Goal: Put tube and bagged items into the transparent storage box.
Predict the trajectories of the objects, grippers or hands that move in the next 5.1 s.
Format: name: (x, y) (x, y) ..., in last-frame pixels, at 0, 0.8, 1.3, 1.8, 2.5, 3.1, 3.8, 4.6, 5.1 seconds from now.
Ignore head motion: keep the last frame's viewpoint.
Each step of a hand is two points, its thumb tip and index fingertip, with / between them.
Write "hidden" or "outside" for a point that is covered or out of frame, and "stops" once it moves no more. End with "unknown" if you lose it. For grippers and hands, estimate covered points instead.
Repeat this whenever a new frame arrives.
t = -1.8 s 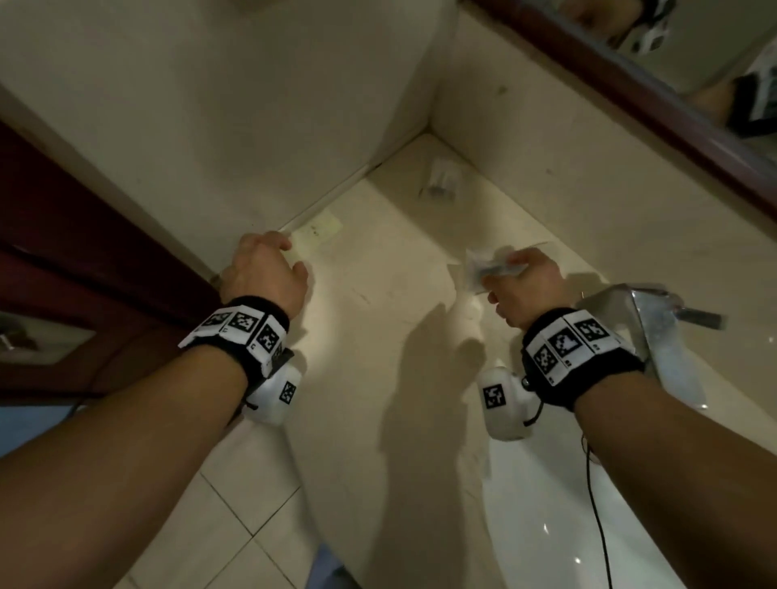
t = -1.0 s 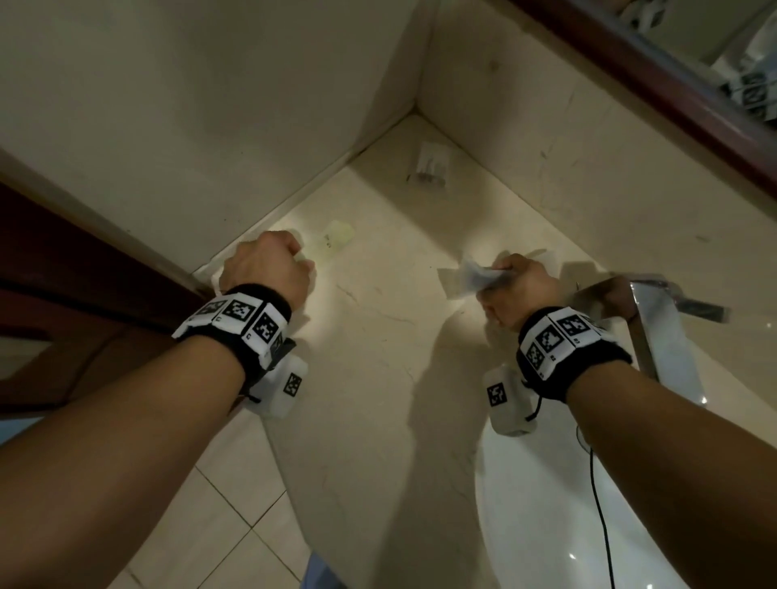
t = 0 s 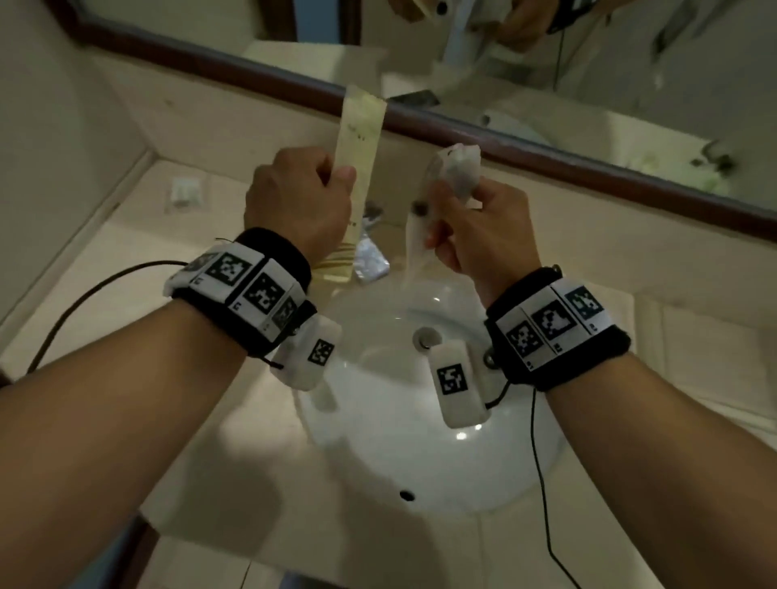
long yellow packet: (353, 170) outside (774, 510) (762, 505) (716, 492) (716, 492) hidden hidden hidden
razor in translucent bag: (442, 191) outside outside outside (742, 477) (744, 476) (741, 469) hidden hidden
left hand: (352, 162)/(341, 193) outside (767, 488)/(756, 487) (735, 474)/(747, 482) (750, 430)/(751, 439) (749, 415)/(750, 424) (713, 388)/(714, 397) (254, 251)/(256, 262) (177, 198)/(186, 209)
right hand: (438, 184)/(429, 204) outside outside outside outside/(748, 493) outside/(769, 496) (757, 426)/(748, 449) (335, 254)/(339, 278) (269, 182)/(272, 205)

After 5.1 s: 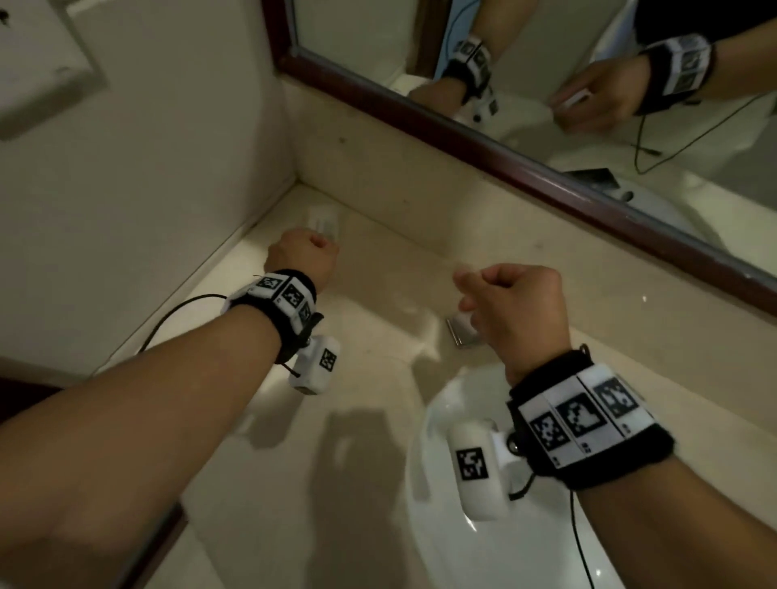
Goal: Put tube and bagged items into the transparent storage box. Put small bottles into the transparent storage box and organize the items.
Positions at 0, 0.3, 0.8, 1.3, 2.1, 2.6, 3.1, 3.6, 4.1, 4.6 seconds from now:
small white sachet: (323, 222) (323, 222) (327, 210) (405, 205) outside outside outside outside outside hidden
left hand: (327, 242)/(330, 253) (335, 228)/(309, 241) (338, 232)/(312, 236) (398, 214)/(392, 235) outside outside outside outside outside outside
right hand: (459, 267)/(462, 297) (453, 223)/(448, 243) (473, 214)/(473, 236) (546, 243)/(543, 279) outside outside outside outside outside outside

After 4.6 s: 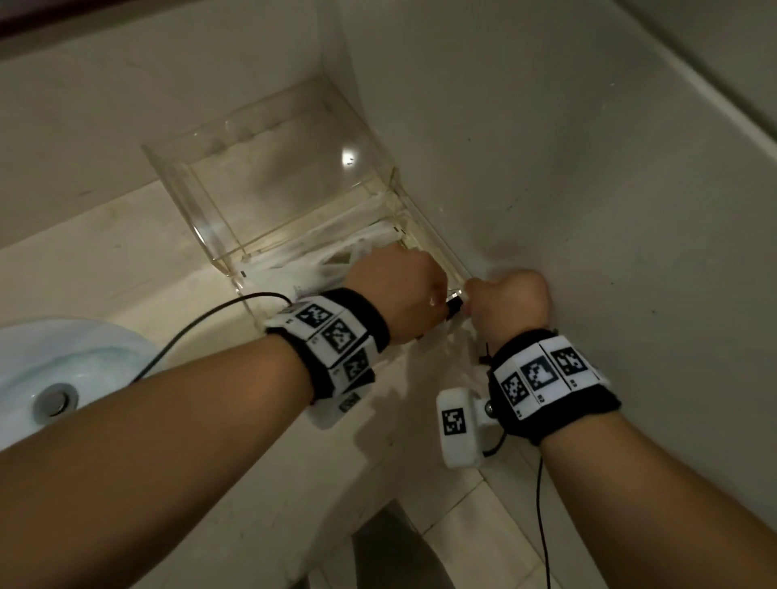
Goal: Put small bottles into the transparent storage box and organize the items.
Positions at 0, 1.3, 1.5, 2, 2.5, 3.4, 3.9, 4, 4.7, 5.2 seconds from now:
small dark bottle with white label: (449, 308) (450, 324) (450, 327) (392, 264) (403, 255) (407, 263) (397, 257) hidden hidden hidden
small dark bottle with white label: hidden (477, 307) (473, 285) (430, 251) (421, 256) (422, 256) (421, 252) (421, 251) (419, 244) hidden
left hand: (449, 304)/(439, 305) (454, 323)/(442, 321) (447, 338)/(423, 330) (411, 265)/(371, 288) (418, 255)/(391, 272) (414, 263)/(391, 270) (374, 269)/(358, 244) (380, 303)/(344, 241) (378, 349)/(326, 254) (386, 308)/(325, 231)
right hand: (467, 285)/(468, 305) (470, 309)/(483, 330) (463, 288)/(473, 318) (418, 260)/(435, 272) (426, 263)/(442, 265) (418, 280)/(431, 296) (370, 270)/(376, 226) (358, 286)/(362, 228) (352, 299)/(352, 240) (341, 284)/(336, 224)

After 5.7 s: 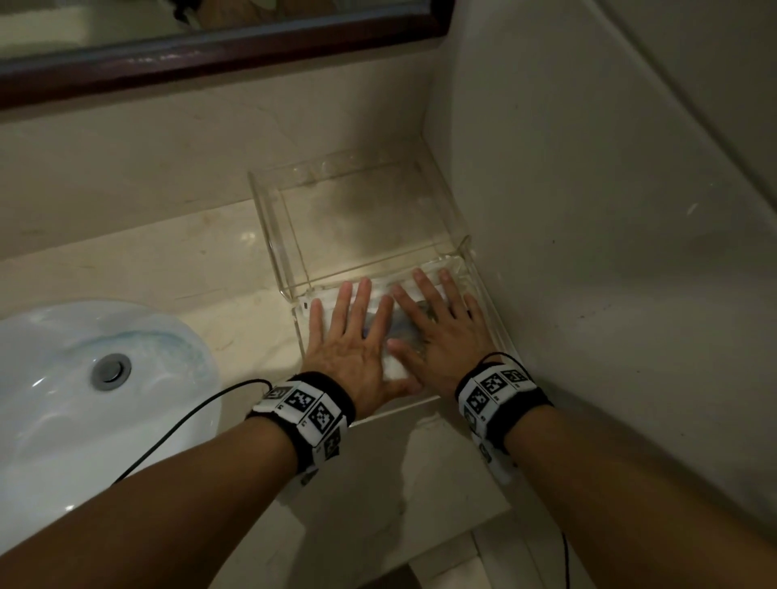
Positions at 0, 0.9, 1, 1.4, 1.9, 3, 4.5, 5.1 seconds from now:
transparent storage box drawer: (396, 340) (396, 340) (396, 340) (396, 340) (396, 340) (396, 340) (382, 328) (374, 312)
left hand: (426, 379)/(387, 291) (418, 373)/(361, 294) (418, 369)/(359, 294) (415, 357)/(353, 297) (412, 357)/(354, 299) (423, 358)/(390, 288) (304, 337)/(299, 362) (298, 321)/(293, 349)
right hand: (392, 344)/(398, 285) (397, 329)/(412, 278) (400, 327)/(415, 278) (403, 331)/(435, 273) (400, 335)/(434, 278) (399, 338)/(399, 284) (489, 312)/(495, 310) (479, 298)/(485, 294)

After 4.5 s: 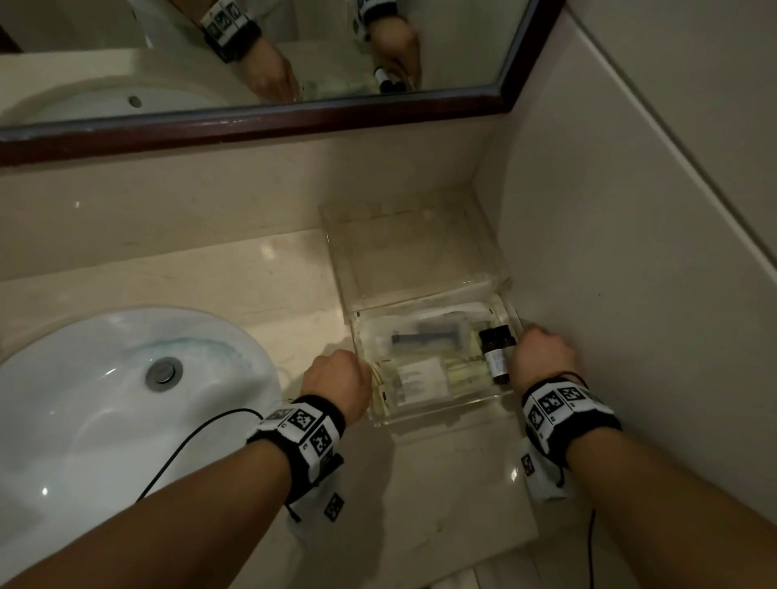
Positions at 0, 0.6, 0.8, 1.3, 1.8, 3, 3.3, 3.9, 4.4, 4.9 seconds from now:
small white sachet: (421, 380) (421, 380) (421, 380) (421, 380) (421, 380) (421, 380) (421, 380) (421, 380) (404, 332) (401, 330)
transparent storage box drawer: (437, 357) (431, 345) (430, 342) (425, 329) (425, 325) (420, 303) (419, 298) stops
left hand: (362, 359)/(354, 381) (356, 344)/(350, 369) (355, 340)/(349, 365) (354, 327)/(351, 354) (364, 339)/(363, 374) (350, 351)/(362, 347) (351, 345)/(364, 338) (377, 344)/(378, 347) (374, 333)/(377, 340) (377, 327)/(374, 343)
right hand: (528, 350)/(532, 348) (519, 336)/(523, 333) (520, 333)/(520, 333) (516, 310)/(513, 315) (495, 323)/(513, 335) (507, 320)/(509, 332) (493, 306)/(498, 320) (480, 297)/(487, 305) (413, 334)/(492, 278) (411, 321)/(494, 278)

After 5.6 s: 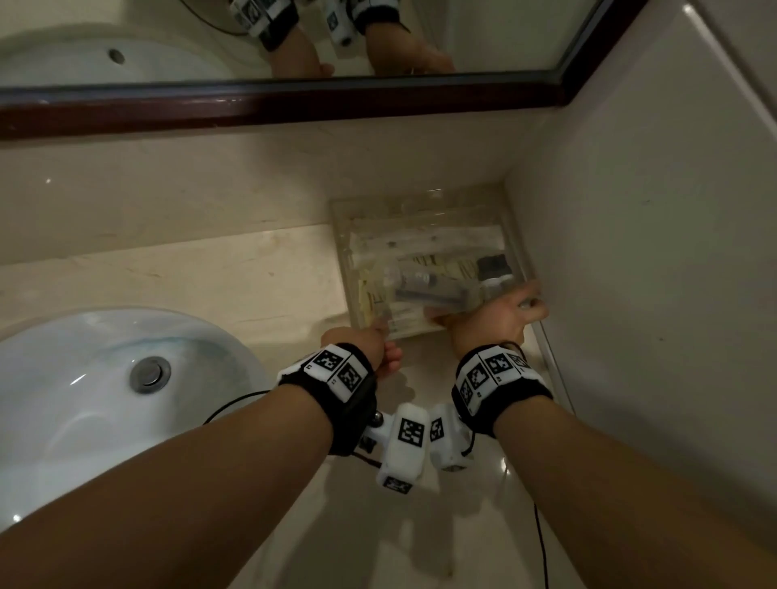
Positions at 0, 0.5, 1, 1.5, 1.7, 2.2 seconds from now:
left hand: (386, 321)/(392, 334) (382, 334)/(389, 333) (384, 343)/(389, 341) (398, 341)/(401, 338) (409, 345)/(408, 344) (407, 330)/(405, 333)
right hand: (429, 308)/(532, 282) (431, 310)/(516, 282) (434, 316)/(518, 284) (463, 316)/(493, 318) (459, 320)/(476, 323) (453, 315)/(456, 315)

